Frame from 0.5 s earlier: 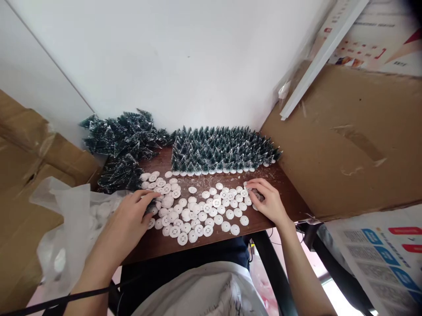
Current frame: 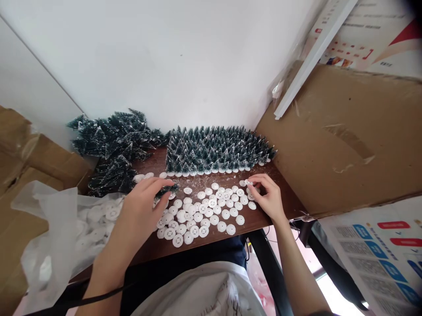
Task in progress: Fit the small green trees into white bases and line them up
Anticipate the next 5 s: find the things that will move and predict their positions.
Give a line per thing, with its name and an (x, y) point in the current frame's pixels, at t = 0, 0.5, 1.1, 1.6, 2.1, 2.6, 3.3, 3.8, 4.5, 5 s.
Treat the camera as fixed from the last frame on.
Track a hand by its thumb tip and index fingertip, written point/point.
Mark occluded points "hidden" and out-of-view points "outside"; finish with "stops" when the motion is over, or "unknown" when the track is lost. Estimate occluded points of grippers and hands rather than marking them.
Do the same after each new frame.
small green tree: (167, 190) (215, 186) (217, 182) (219, 184) (224, 177) (227, 181) (226, 179) (225, 180) stops
white round base: (249, 183) (250, 180) (233, 182) (235, 181) (236, 181) (232, 185) (234, 182) (233, 184) stops
left hand: (168, 191)/(173, 186) (220, 188)/(225, 182) (224, 184)/(228, 180) (226, 185)/(232, 181) (223, 177)/(223, 171) (227, 183)/(224, 175) (224, 179)/(224, 175) (224, 180)/(225, 176) (224, 182)/(226, 178) (226, 184)/(228, 179)
right hand: (250, 185)/(248, 183) (251, 182)/(251, 179) (236, 185)/(235, 182) (235, 184)/(234, 179) (238, 185)/(240, 178) (232, 189)/(233, 179) (235, 187)/(235, 179) (233, 189)/(233, 180) stops

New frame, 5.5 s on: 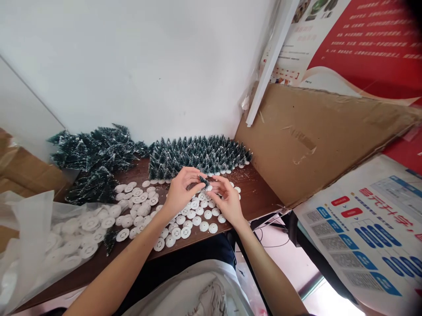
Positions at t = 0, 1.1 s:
small green tree: (204, 181) (250, 166)
left hand: (205, 184)/(200, 174) (197, 176)/(198, 166)
right hand: (208, 193)/(212, 177) (248, 173)/(251, 162)

